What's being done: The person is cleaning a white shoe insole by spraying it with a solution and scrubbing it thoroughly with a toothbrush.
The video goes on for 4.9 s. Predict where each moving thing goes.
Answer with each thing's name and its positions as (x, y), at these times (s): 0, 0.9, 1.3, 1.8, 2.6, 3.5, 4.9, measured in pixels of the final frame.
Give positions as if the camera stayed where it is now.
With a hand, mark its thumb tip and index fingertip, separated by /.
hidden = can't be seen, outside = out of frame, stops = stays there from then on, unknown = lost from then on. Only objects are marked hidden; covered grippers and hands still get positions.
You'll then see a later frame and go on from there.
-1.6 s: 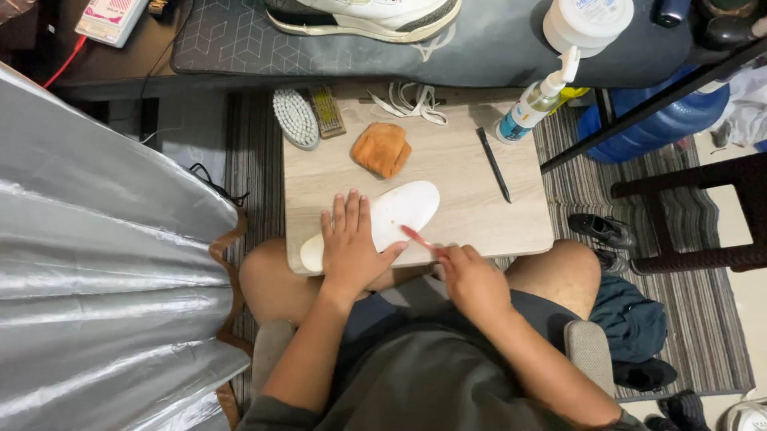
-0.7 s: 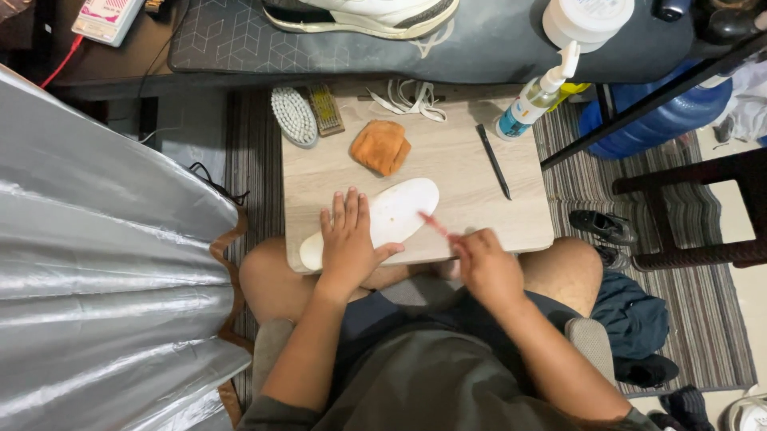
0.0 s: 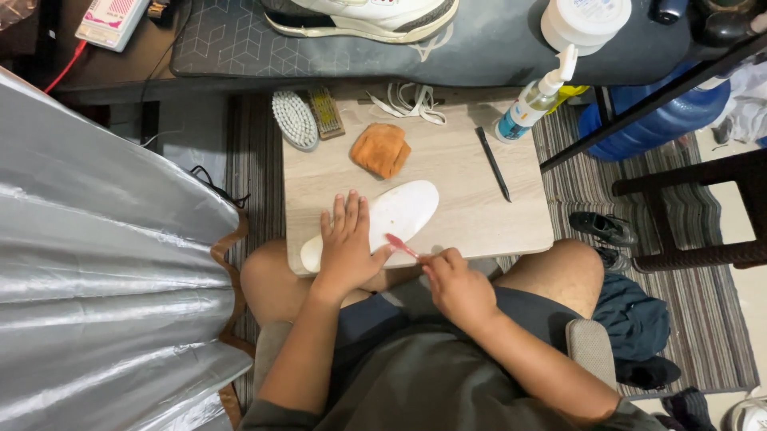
red toothbrush: (407, 249) (409, 225) (397, 223) (395, 221) (407, 211) (440, 196) (392, 227)
right hand: (425, 269)/(435, 266) (423, 248)/(433, 239) (413, 249)/(420, 241) (414, 249)/(419, 240) (423, 238)/(428, 233) (447, 215)/(458, 217) (406, 246)/(418, 246)

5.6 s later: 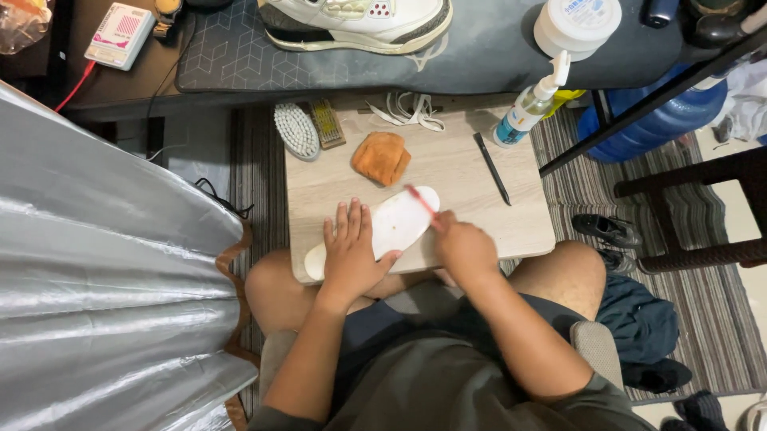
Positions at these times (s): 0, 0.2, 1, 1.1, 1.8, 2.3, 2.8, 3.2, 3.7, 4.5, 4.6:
red toothbrush: (425, 206) (415, 211) (424, 208) (436, 201) (405, 217) (423, 207) (420, 209) (437, 199) (432, 202) (399, 225) (396, 227)
right hand: (440, 226)/(449, 229) (431, 232)/(439, 236) (433, 223)/(444, 230) (441, 216)/(453, 222) (418, 236)/(427, 241) (436, 223)/(444, 230) (434, 226)/(443, 232) (444, 213)/(457, 221) (439, 216)/(452, 224) (410, 242)/(423, 246) (408, 241)/(423, 246)

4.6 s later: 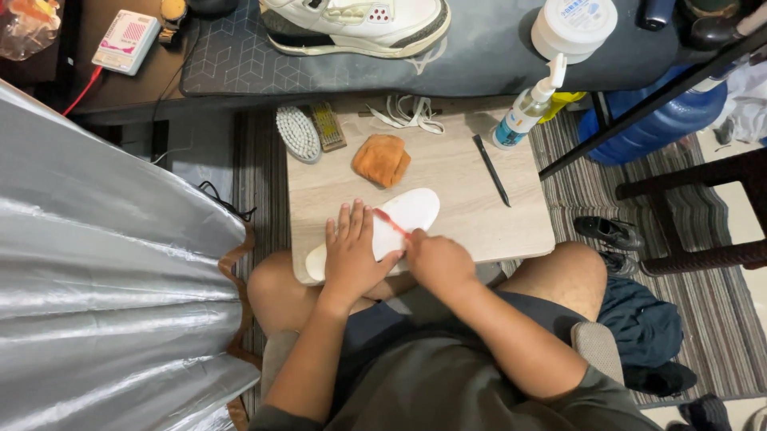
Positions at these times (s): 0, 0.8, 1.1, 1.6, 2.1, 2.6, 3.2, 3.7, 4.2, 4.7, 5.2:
red toothbrush: (395, 227) (429, 205) (418, 211) (406, 219) (404, 220) (397, 226) (397, 223) (418, 207) (421, 210) (415, 212) (406, 228)
right hand: (407, 242)/(423, 247) (441, 223)/(451, 229) (434, 228)/(444, 234) (426, 237)/(435, 242) (419, 237)/(432, 242) (413, 245)/(423, 245) (411, 243)/(424, 242) (429, 233)/(442, 236) (438, 230)/(445, 235) (431, 230)/(440, 238) (421, 243)/(433, 248)

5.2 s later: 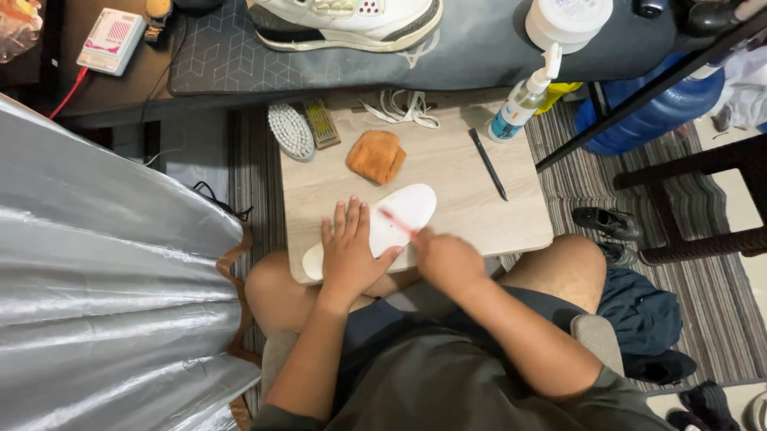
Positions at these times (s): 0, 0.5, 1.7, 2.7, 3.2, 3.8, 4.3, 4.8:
red toothbrush: (403, 226) (414, 238) (429, 241) (435, 235) (435, 229) (445, 217) (441, 217) (443, 204)
left hand: (400, 250)/(364, 207) (401, 249)/(363, 207) (399, 251)/(362, 207) (386, 255)/(362, 208) stops
right hand: (417, 241)/(431, 245) (430, 256)/(441, 256) (442, 262)/(456, 264) (446, 257)/(461, 260) (451, 253)/(464, 254) (456, 241)/(471, 245) (451, 240)/(467, 245) (452, 220)/(465, 228)

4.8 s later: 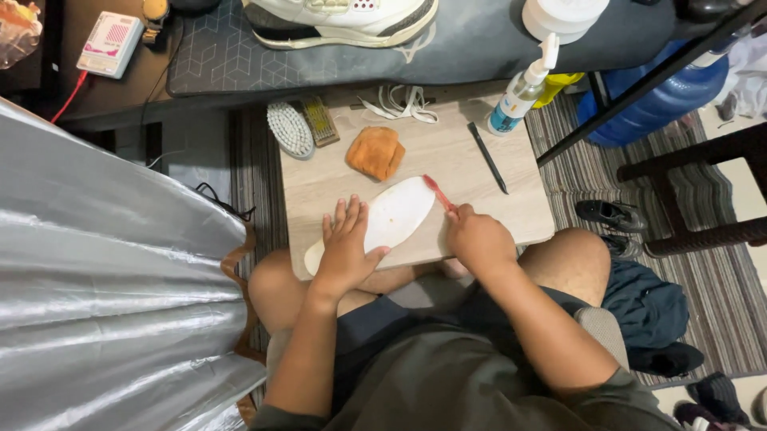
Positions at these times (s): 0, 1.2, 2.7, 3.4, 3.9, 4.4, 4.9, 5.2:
red toothbrush: (442, 199) (397, 212) (433, 187) (416, 196) (428, 195) (426, 193) (389, 220) (423, 198)
right hand: (451, 215)/(465, 222) (410, 231)/(421, 236) (442, 204)/(457, 212) (430, 214)/(440, 222) (436, 212)/(450, 218) (435, 209)/(450, 217) (398, 238)/(414, 243) (433, 212)/(448, 220)

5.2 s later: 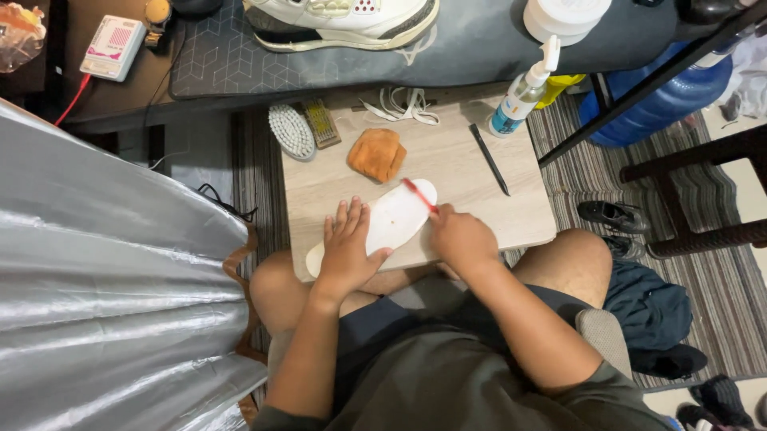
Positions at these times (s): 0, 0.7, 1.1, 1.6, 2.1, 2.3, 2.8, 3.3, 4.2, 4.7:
red toothbrush: (423, 200) (394, 227) (427, 196) (413, 207) (395, 222) (433, 196) (419, 200) (399, 220) (398, 222) (449, 180)
right hand: (433, 215)/(448, 223) (407, 239)/(422, 248) (437, 208)/(451, 219) (424, 221)/(440, 230) (410, 237)/(425, 244) (443, 210)/(458, 221) (430, 215)/(445, 226) (414, 234)/(426, 239) (414, 236)/(429, 243) (457, 201)/(471, 208)

